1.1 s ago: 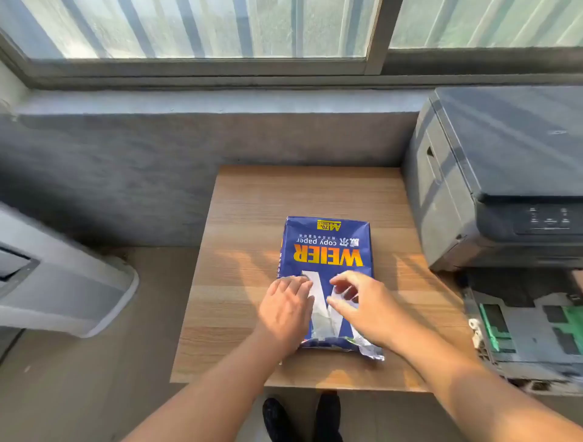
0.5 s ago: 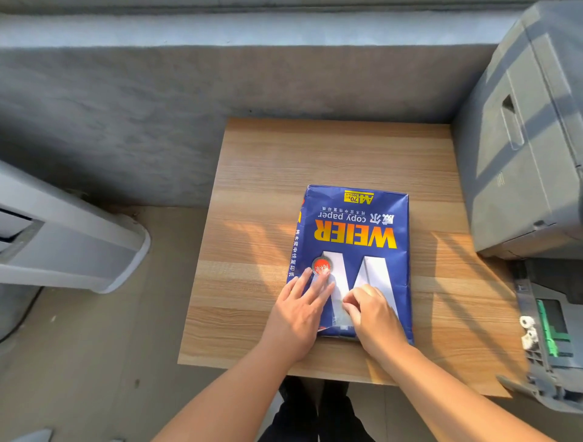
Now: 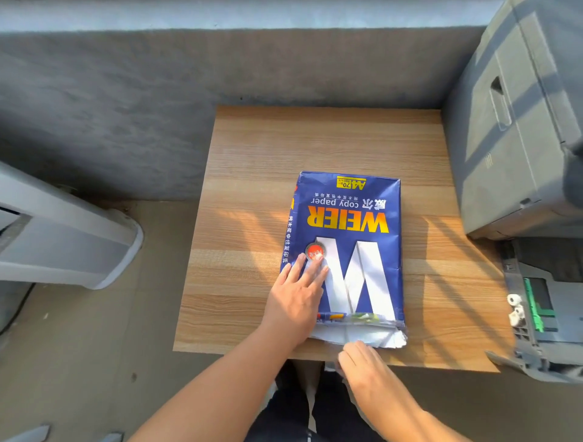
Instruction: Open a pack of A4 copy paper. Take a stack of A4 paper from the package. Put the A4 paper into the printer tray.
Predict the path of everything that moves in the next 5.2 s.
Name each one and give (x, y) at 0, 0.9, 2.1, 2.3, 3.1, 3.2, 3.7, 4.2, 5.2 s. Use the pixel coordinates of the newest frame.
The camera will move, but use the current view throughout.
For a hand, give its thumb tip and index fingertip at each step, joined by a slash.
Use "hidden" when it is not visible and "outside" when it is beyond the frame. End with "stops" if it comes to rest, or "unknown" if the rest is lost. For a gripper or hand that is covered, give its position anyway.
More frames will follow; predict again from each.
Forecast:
stack of white A4 paper: hidden (353, 329) (347, 345) (348, 363) (363, 416) (369, 437) outside outside outside
left hand: (319, 287)/(325, 264) (304, 306)/(300, 275) (292, 308)/(288, 281) (292, 337)/(288, 315) (301, 420)/(290, 382) outside/(298, 408) outside outside outside
right hand: (361, 383)/(347, 381) (381, 321)/(388, 318) (389, 372)/(388, 356) (386, 363)/(387, 353) (416, 432)/(419, 387) outside/(425, 415) outside outside outside

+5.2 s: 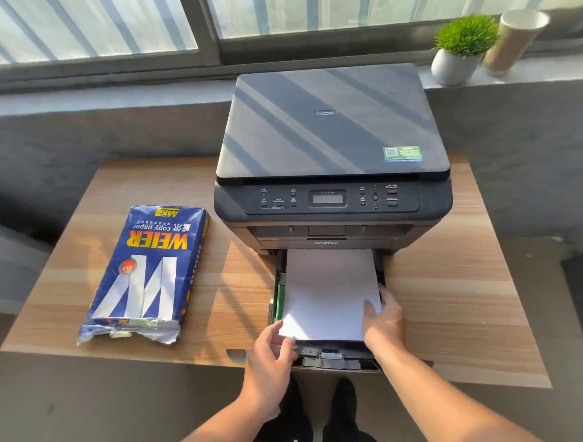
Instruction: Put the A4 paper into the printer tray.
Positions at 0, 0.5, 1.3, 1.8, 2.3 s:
stack of white A4 paper: (331, 292) (327, 291) (327, 291) (327, 291) (328, 277)
black printer paper tray with green guides: (329, 317) (329, 317) (329, 317) (327, 312) (328, 293)
left hand: (289, 338)/(286, 322) (276, 313)/(278, 307) (279, 317)/(281, 298) (292, 387)/(282, 393) (293, 357)/(297, 350)
right hand: (367, 302)/(374, 286) (375, 307)/(393, 301) (382, 316)/(383, 312) (364, 379)/(367, 388) (360, 363)/(354, 355)

